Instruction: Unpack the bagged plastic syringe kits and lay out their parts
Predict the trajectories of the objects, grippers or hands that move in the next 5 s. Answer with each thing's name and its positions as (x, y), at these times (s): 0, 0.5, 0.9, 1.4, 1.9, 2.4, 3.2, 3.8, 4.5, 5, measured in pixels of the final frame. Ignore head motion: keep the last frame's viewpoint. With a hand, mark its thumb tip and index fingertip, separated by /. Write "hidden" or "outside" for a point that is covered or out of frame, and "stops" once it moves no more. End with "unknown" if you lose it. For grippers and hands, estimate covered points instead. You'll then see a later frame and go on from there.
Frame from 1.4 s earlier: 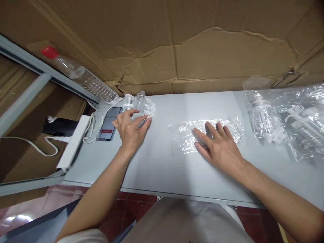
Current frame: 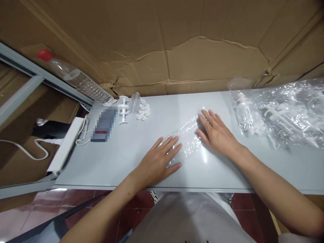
empty clear plastic bag: (185, 140) (187, 151) (194, 155) (206, 151) (231, 127) (245, 116) (239, 105) stops
clear bag of kit parts: (247, 111) (247, 111) (247, 111) (242, 110) (208, 107) (189, 125) (195, 133) (209, 132) (237, 126) (233, 129)
clear syringe barrel: (245, 115) (245, 115) (245, 115) (244, 114) (211, 112) (192, 129) (204, 137) (219, 131) (245, 125) (243, 129)
white syringe plunger: (242, 99) (242, 99) (242, 99) (242, 100) (215, 94) (194, 113) (190, 129) (201, 130) (224, 123) (221, 129)
left hand: (178, 165)/(181, 148) (194, 141)/(196, 127) (212, 123)/(205, 115) (243, 107)/(236, 111) (203, 106)/(197, 106) (185, 126)/(181, 125) (179, 149)/(181, 150) (182, 137)/(183, 133) (219, 129)/(219, 118) (206, 136)/(209, 127)
right hand: (198, 131)/(198, 117) (201, 140)/(202, 125) (205, 149)/(206, 137) (203, 167)/(201, 155) (229, 141)/(226, 132) (247, 124)/(241, 115) (216, 147)/(208, 129) (239, 135)/(226, 124) (263, 133)/(249, 119) (259, 133)/(249, 117)

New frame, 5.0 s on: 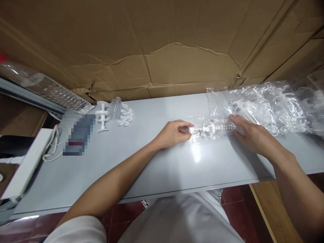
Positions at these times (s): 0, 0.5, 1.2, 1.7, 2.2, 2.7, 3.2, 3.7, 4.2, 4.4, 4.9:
clear bag of kit parts: (215, 128) (215, 122) (211, 120) stops
clear syringe barrel: (223, 128) (175, 136) (174, 125) (167, 120) (167, 123) (164, 124) (163, 122) (163, 123) (162, 123) (162, 122) (161, 127)
white syringe plunger: (204, 129) (154, 133) (149, 125) (148, 126) (149, 129) (145, 129) (142, 129) (141, 127) (140, 127) stops
white syringe tip cap: hidden (188, 138) (189, 124) (182, 116) (182, 118) (181, 119) (181, 118) (179, 118) (177, 117) (178, 117) (178, 123)
left hand: (191, 137)/(193, 128) (130, 132)/(130, 125) (127, 128)/(128, 122) (158, 132)/(156, 119) (158, 132)/(157, 121) (152, 124)/(156, 133) (147, 120)/(153, 133) (152, 128)/(151, 118) (150, 121)/(153, 120) (154, 127)/(154, 120) (152, 123)/(156, 129)
right hand: (237, 130)/(228, 116) (239, 124)/(236, 111) (182, 116)/(184, 127) (179, 101)/(188, 125) (180, 105)/(195, 124) (180, 106)/(194, 125) (179, 107)/(193, 123) (175, 109)/(186, 125) (174, 109)/(181, 125) (174, 109)/(183, 127) (178, 109)/(191, 128)

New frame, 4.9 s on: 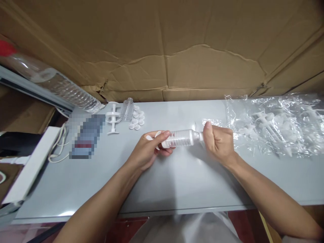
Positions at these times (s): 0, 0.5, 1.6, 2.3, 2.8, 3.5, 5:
clear syringe barrel: (181, 138) (176, 132) (134, 97) (163, 111) (177, 109) (170, 111) (164, 110)
white syringe plunger: (157, 138) (152, 133) (107, 115) (142, 125) (141, 117) (154, 112) (155, 116)
white syringe tip cap: (201, 136) (194, 130) (162, 108) (161, 110) (161, 112) (161, 112) (170, 104)
left hand: (172, 133)/(172, 138) (166, 130)/(167, 131) (120, 104)/(118, 103) (158, 124)/(149, 112) (146, 124)/(139, 111) (156, 118)/(154, 109) (166, 125)/(170, 93)
right hand: (206, 123)/(215, 143) (196, 129)/(197, 136) (165, 112)/(167, 108) (161, 101)/(166, 113) (169, 104)/(182, 108) (161, 111)/(176, 111) (169, 111)/(167, 109)

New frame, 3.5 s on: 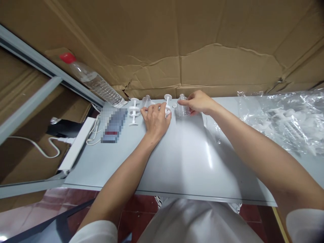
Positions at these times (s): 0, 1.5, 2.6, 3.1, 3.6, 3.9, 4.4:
clear syringe barrel: (182, 106) (176, 105) (177, 108) (174, 108) (172, 108) (172, 108) (170, 110)
white syringe plunger: (168, 107) (168, 109) (167, 112) (164, 113) (164, 111) (162, 109) (161, 110)
white syringe tip cap: (175, 105) (182, 100) (180, 100) (178, 101) stops
left hand: (169, 113)/(168, 105) (179, 118)/(183, 89) (165, 120)/(170, 95) (170, 117)/(175, 105) (165, 124)/(167, 104) (164, 122)/(167, 97) (169, 122)/(170, 101)
right hand: (174, 105)/(188, 105) (181, 107)/(179, 105) (183, 103)/(180, 103) (181, 103)/(178, 103) (181, 102)/(178, 103) (180, 105)/(179, 106) (179, 108)/(179, 106)

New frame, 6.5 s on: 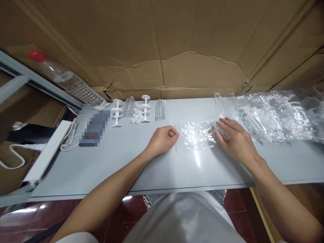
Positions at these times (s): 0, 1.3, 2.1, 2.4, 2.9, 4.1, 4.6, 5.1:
clear bag of kit parts: (205, 134) (196, 134) stops
small white nozzle: hidden (182, 137) (175, 113) (168, 109) (164, 125) (162, 107) stops
left hand: (179, 136)/(178, 138) (180, 142)/(182, 138) (174, 116)/(172, 113) (169, 111)/(166, 110) (162, 116)/(162, 111) (152, 115)/(156, 111) (153, 119)/(155, 109) (163, 139)/(164, 136)
right hand: (216, 132)/(213, 125) (233, 115)/(234, 111) (184, 114)/(185, 113) (168, 107)/(168, 107) (168, 122)/(168, 116) (162, 111)/(161, 106) (164, 113)/(163, 110) (181, 111)/(183, 104)

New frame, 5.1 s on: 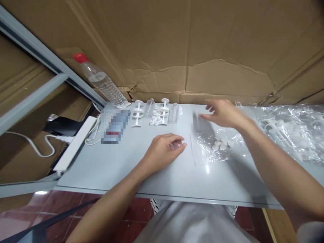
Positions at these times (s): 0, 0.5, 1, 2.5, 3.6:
clear bag of kit parts: (218, 146) (218, 146) (215, 142) (211, 141) (206, 143)
small white nozzle: hidden hidden (201, 148) (187, 144) (186, 117)
left hand: (184, 144)/(185, 141) (196, 146)/(194, 144) (201, 149)/(203, 147) (189, 142)/(189, 145) (185, 120)/(184, 117)
right hand: (202, 117)/(204, 110) (249, 146)/(254, 141) (228, 143)/(225, 137) (226, 144)/(223, 139) (215, 144)/(211, 141)

